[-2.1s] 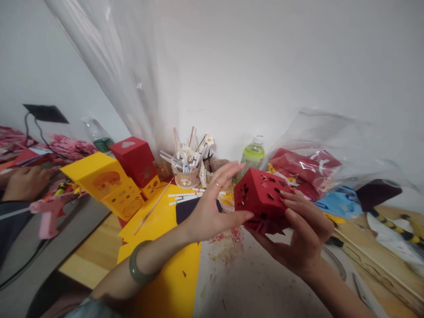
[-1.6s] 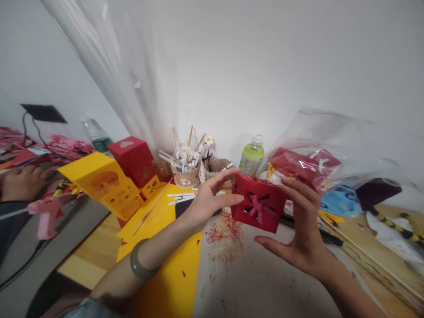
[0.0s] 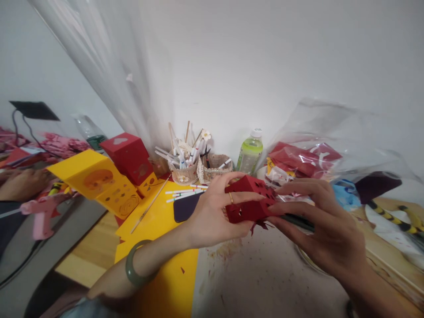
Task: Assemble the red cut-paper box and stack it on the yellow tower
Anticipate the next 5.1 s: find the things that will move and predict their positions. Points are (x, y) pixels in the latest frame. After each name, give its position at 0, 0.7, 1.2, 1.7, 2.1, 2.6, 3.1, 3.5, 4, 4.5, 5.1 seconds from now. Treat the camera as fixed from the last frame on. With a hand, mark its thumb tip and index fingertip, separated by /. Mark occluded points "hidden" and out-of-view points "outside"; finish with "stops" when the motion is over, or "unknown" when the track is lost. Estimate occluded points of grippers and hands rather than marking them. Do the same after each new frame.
red cut-paper box with flower and star cutouts: (251, 201) (245, 205) (247, 211) (253, 208) (257, 214) (260, 226) (255, 204) (264, 197) (264, 199) (253, 195) (252, 198)
left hand: (251, 221)/(267, 201) (247, 227)/(266, 202) (248, 231)/(268, 190) (258, 237)/(248, 160) (250, 209)/(240, 165) (250, 206)/(244, 173) (235, 176)/(235, 175) (223, 167)/(231, 170) (252, 232)/(243, 162) (253, 218)/(252, 170) (251, 218)/(257, 174)
right hand: (271, 211)/(270, 210) (268, 219)/(263, 219) (262, 222)/(258, 223) (279, 217)/(274, 224) (278, 202)/(271, 201) (268, 206)/(266, 205) (274, 253)/(272, 174) (275, 205)/(278, 167) (289, 190)/(261, 193) (287, 194)/(283, 175) (268, 209)/(261, 191)

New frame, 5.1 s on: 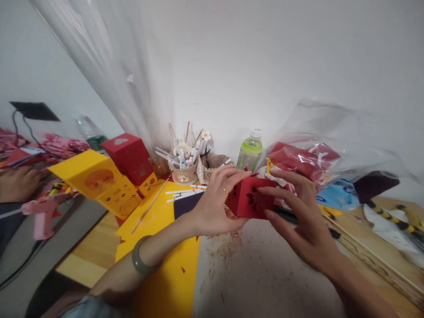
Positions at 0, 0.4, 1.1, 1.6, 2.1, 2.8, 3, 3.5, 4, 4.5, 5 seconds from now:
red cut-paper box with flower and star cutouts: (252, 197) (252, 183) (237, 173) (243, 173) (250, 183) (262, 182) (266, 183) (272, 200) (264, 189) (271, 195) (245, 180)
left hand: (251, 217)/(256, 174) (247, 202)/(244, 166) (226, 187)/(219, 168) (232, 182)/(230, 174) (234, 181)/(242, 194) (222, 171)/(230, 173) (233, 187)/(227, 170) (255, 214)/(239, 175) (243, 202)/(231, 173) (252, 211)/(237, 178) (240, 203)/(225, 169)
right hand: (267, 208)/(261, 190) (258, 212)/(278, 165) (258, 207)/(276, 164) (263, 203)/(273, 166) (258, 208)/(274, 166) (268, 199)/(294, 160) (265, 199)/(303, 160) (262, 218)/(309, 179) (301, 195)/(298, 179) (292, 197)/(294, 180) (291, 189)/(289, 163)

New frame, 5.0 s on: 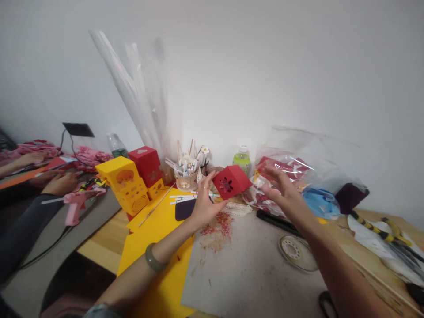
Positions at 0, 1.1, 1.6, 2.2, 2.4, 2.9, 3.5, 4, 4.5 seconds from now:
red cut-paper box with flower and star cutouts: (231, 182) (252, 189) (253, 189) (257, 187) (257, 185) (251, 186) (247, 183) (243, 182) (127, 153)
left hand: (227, 200)/(216, 173) (247, 211)/(238, 172) (236, 199)/(249, 192) (232, 203)/(240, 168) (241, 207)/(238, 164) (248, 209)/(242, 167) (234, 187)/(225, 171) (218, 190)/(216, 175) (220, 213)/(224, 211)
right hand: (259, 185)/(262, 169) (262, 204)/(263, 172) (269, 205)/(263, 167) (261, 205)/(265, 167) (263, 204)/(265, 166) (264, 200)/(257, 172) (264, 191)/(259, 169) (257, 186)/(252, 169) (136, 152)/(146, 135)

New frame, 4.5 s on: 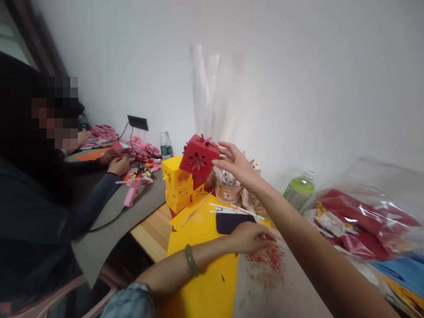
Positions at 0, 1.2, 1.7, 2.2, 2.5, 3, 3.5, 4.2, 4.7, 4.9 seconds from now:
red cut-paper box with flower and star cutouts: (199, 160) (196, 140) (233, 158) (260, 170) (256, 169) (239, 173) (235, 176) (230, 188) (221, 184) (214, 165)
left hand: (273, 245)/(277, 244) (262, 236)/(268, 235) (249, 211)/(252, 203) (250, 183)/(243, 178) (256, 184)/(236, 167) (232, 200)/(210, 161) (222, 202)/(204, 166) (204, 178)/(221, 175) (197, 173)/(215, 174) (200, 173)/(217, 177)
right hand: (212, 162)/(216, 144) (203, 142)/(207, 132) (239, 175)/(246, 147) (252, 197)/(249, 196) (253, 204)/(253, 209) (257, 199)/(274, 161) (259, 197)/(262, 154) (257, 189)/(246, 158) (233, 199)/(230, 158) (221, 173)/(222, 143)

